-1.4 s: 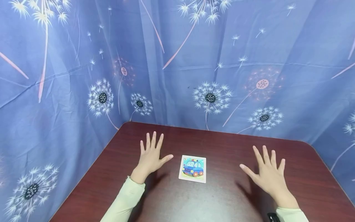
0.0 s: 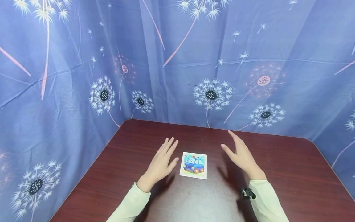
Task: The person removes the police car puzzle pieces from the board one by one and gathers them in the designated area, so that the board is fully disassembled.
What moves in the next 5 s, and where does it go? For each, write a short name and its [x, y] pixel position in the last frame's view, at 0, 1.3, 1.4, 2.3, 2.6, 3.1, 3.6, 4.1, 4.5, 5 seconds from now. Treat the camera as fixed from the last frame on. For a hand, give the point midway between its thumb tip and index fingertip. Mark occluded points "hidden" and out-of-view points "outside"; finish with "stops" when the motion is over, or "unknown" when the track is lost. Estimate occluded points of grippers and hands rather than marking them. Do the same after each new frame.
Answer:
left hand: [179, 150] [197, 177] [198, 178] [199, 175] stops
right hand: [227, 138] [194, 149] [193, 150] [190, 154] stops

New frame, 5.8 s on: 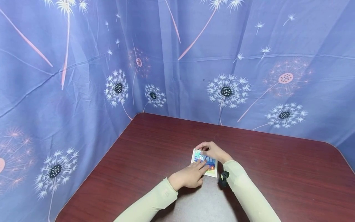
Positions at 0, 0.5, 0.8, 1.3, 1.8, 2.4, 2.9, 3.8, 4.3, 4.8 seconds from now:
light blue corner puzzle piece: [198, 154] [198, 154] [198, 154] [199, 151] [205, 147] [219, 146] [227, 156] [227, 156] [227, 155] [233, 151]
right hand: [201, 151] [201, 152] [201, 151] [201, 149] [208, 145] [223, 143] [231, 149] [230, 156] [230, 154] [236, 150]

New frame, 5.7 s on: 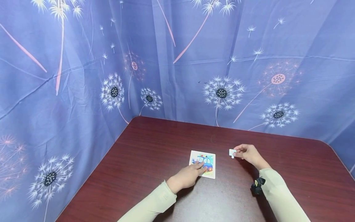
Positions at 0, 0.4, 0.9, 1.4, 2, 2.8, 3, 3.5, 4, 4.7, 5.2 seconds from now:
right hand: [235, 152] [235, 153] [235, 150] [221, 145] [203, 154] [201, 156] [201, 157] [204, 155] stops

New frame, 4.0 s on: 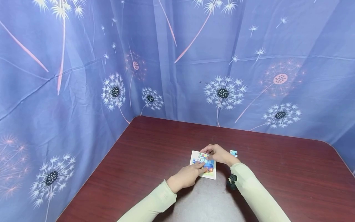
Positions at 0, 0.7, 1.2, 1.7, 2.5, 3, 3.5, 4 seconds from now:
edge puzzle piece with siren picture: [204, 156] [204, 155] [204, 155] [206, 153] [222, 145] [236, 148] [245, 153] [246, 154]
right hand: [205, 155] [206, 154] [206, 154] [208, 152] [224, 142] [240, 145] [249, 151] [250, 152]

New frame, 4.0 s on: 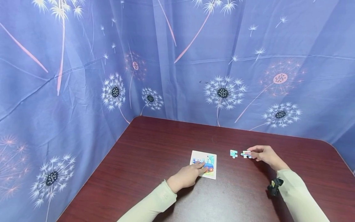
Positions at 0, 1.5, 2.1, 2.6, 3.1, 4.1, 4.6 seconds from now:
right hand: [250, 152] [246, 146] [229, 146] [217, 150] [212, 156] [213, 157] [214, 154]

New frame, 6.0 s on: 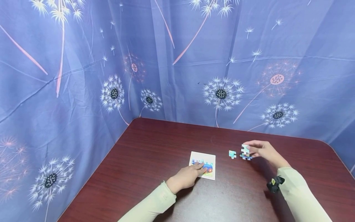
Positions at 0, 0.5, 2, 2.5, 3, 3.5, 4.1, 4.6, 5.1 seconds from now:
turquoise corner puzzle piece: [245, 149] [260, 154] [261, 158] stops
left hand: [203, 173] [203, 173] [203, 172] [203, 173] [203, 172] [203, 172] [206, 176] [208, 181] [209, 181]
right hand: [248, 146] [262, 150] [265, 156] [265, 157] [265, 156] [257, 146] [229, 144] [209, 150] [201, 157]

